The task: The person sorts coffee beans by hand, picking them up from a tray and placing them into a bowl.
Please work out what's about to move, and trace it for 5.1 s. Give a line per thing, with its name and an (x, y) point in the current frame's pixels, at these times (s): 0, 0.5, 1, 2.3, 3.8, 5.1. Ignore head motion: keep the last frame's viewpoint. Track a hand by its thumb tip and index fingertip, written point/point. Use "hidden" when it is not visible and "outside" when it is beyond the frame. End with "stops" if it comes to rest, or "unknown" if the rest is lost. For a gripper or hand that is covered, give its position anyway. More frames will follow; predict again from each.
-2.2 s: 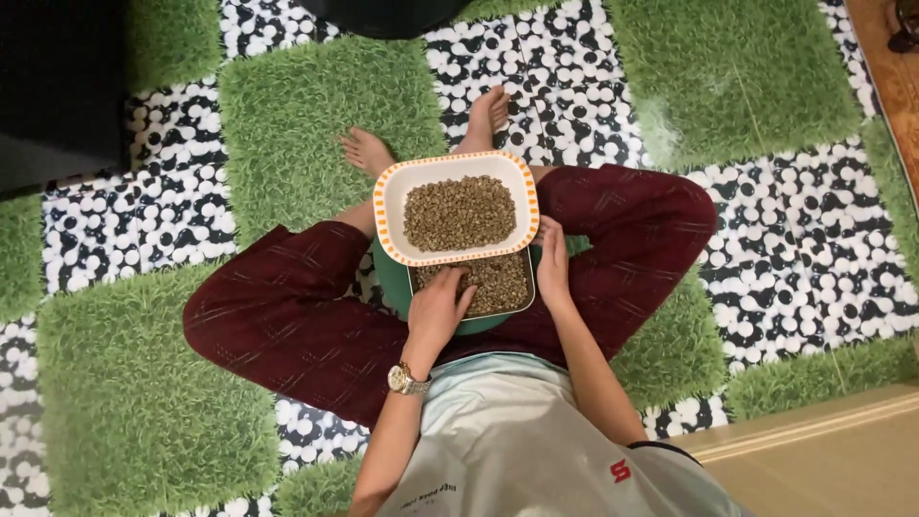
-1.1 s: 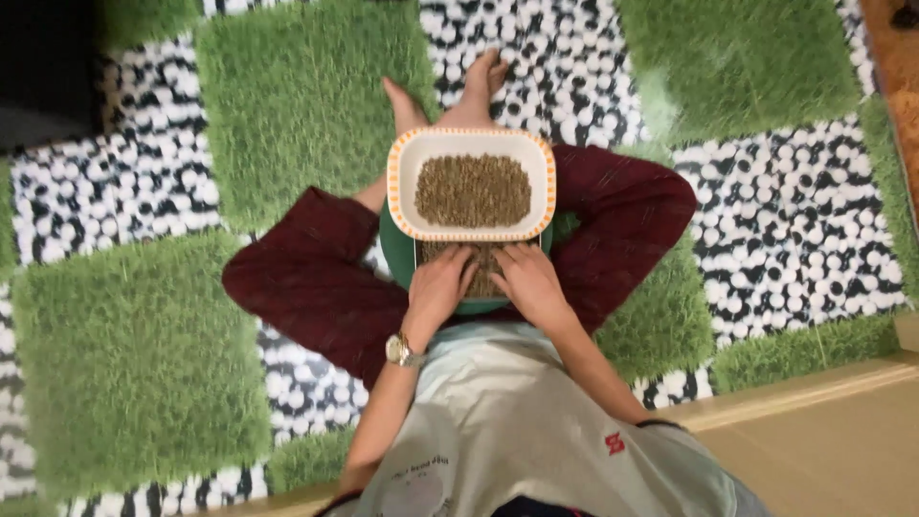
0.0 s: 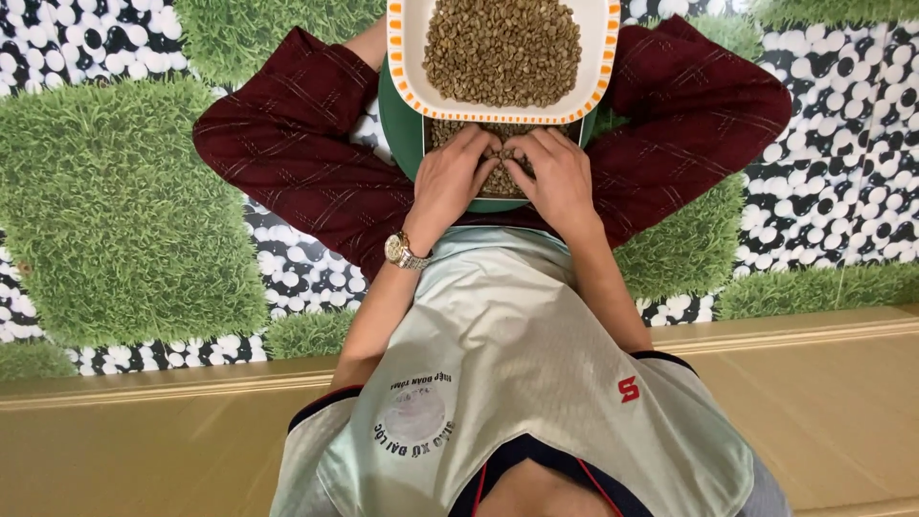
left hand: (494, 157)/(495, 149) (495, 157)/(493, 154) (498, 157)/(491, 162) (470, 79)/(464, 84) (489, 136)/(486, 130) (489, 135)/(492, 134)
right hand: (510, 159)/(510, 147) (511, 157)/(510, 154) (509, 160)/(511, 158) (543, 98)/(542, 93) (506, 142)/(506, 127) (511, 135)/(508, 124)

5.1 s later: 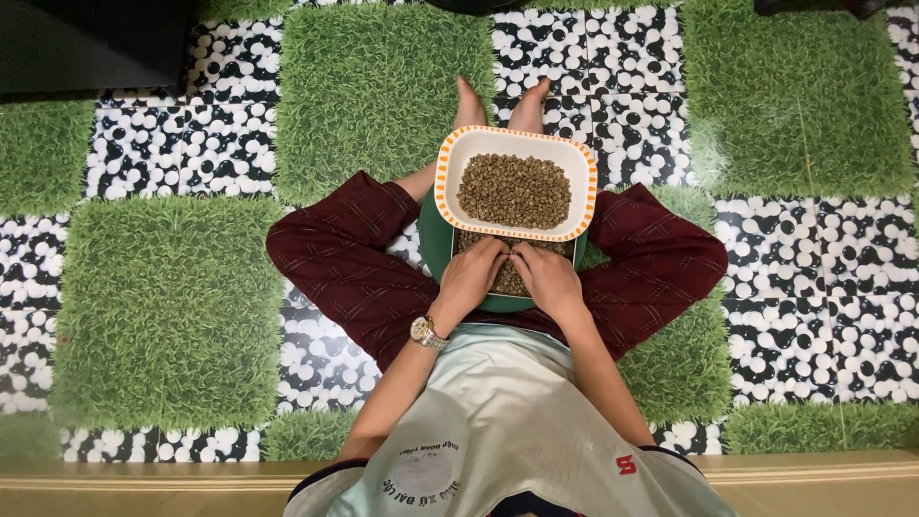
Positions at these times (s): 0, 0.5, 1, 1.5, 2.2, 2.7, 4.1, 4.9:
left hand: (502, 255)/(504, 254) (504, 255)/(504, 258) (503, 259)/(505, 259) (505, 262)/(510, 260) (492, 266)/(497, 247) (496, 260)/(497, 254) (500, 288)/(508, 274) (505, 283)/(508, 276)
right hand: (518, 257)/(516, 249) (519, 256)/(517, 254) (536, 235)/(531, 237) (554, 178)/(552, 182) (562, 278)/(565, 259) (536, 299)/(532, 283) (520, 287)/(513, 271) (520, 283)/(514, 271)

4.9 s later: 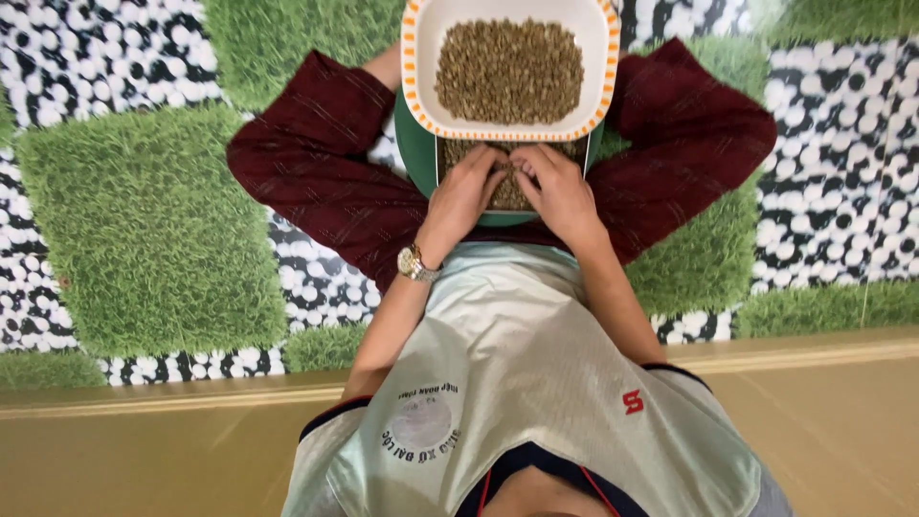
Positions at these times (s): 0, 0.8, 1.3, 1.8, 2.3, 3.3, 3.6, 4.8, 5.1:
left hand: (503, 175)/(506, 165) (497, 177)/(493, 172) (494, 173)/(494, 168) (494, 170)/(496, 165) (497, 166)/(496, 165) (491, 128)/(484, 107) (520, 228)/(530, 215) (529, 234)/(534, 215) (530, 232)/(528, 220)
right hand: (521, 173)/(512, 160) (514, 175)/(509, 163) (511, 172)/(505, 162) (510, 172)/(503, 161) (512, 169)/(506, 160) (539, 127)/(537, 110) outside unknown

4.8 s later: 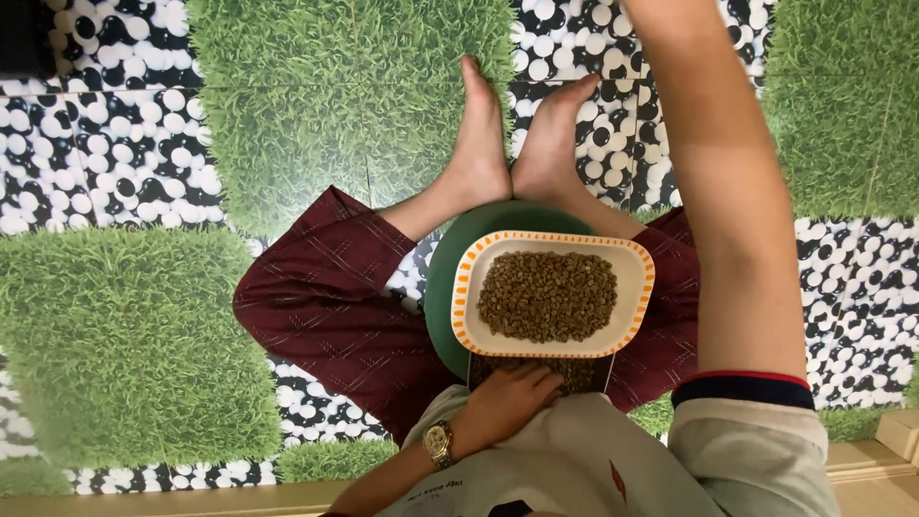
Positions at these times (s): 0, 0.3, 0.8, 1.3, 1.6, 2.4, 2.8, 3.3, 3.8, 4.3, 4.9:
left hand: (553, 400)/(558, 380) (553, 395)/(550, 380) (529, 371)/(526, 346) (528, 374)/(526, 358) (530, 383)/(526, 374) (529, 387)/(533, 385) (525, 344)/(528, 335) (529, 375)/(523, 371) (512, 356)/(513, 341) (517, 355)/(512, 352) (522, 360)/(516, 359)

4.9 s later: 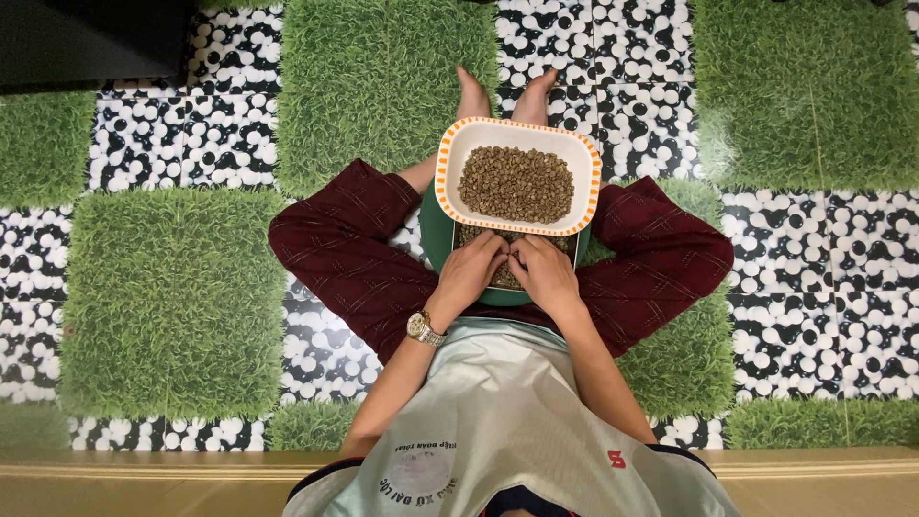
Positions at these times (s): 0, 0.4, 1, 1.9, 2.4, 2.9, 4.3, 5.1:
left hand: (506, 255)/(501, 256) (505, 253)/(504, 254) (506, 252)/(504, 255) (504, 264)/(506, 242) (498, 252)/(502, 219) (499, 260)/(510, 237) (506, 252)/(505, 254) (513, 256)/(503, 259)
right hand: (512, 257)/(513, 251) (523, 254)/(525, 252) (529, 242)/(531, 244) (517, 253)/(541, 236) (513, 250)/(533, 243) (515, 256)/(518, 239) (516, 255)/(514, 256) (534, 234)/(522, 247)

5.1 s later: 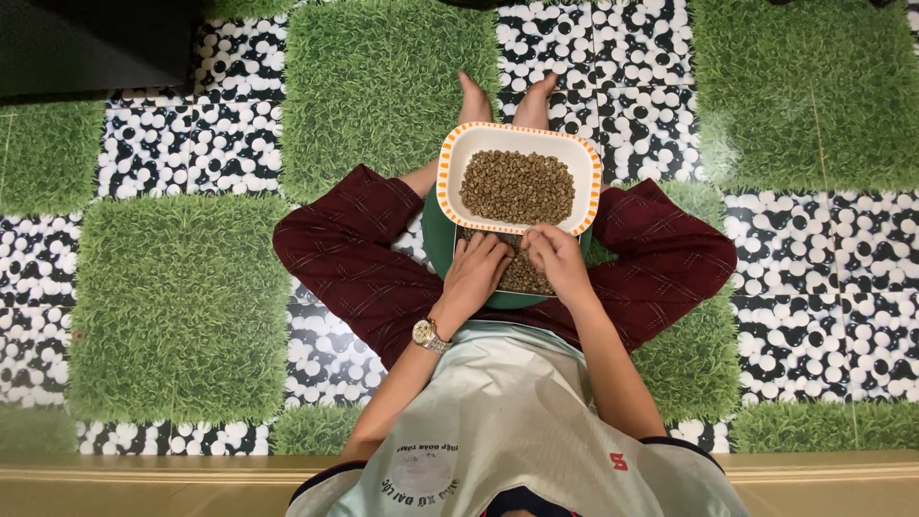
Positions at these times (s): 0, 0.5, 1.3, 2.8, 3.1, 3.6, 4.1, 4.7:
left hand: (514, 255)/(504, 259) (516, 254)/(502, 262) (514, 255)/(502, 262) (505, 232)/(502, 234) (512, 257)/(506, 250) (508, 257)/(506, 253) stops
right hand: (535, 234)/(523, 246) (527, 241)/(519, 241) (518, 263)/(519, 256) (537, 219)/(531, 212) (535, 226)/(532, 216) (518, 262)/(518, 250) stops

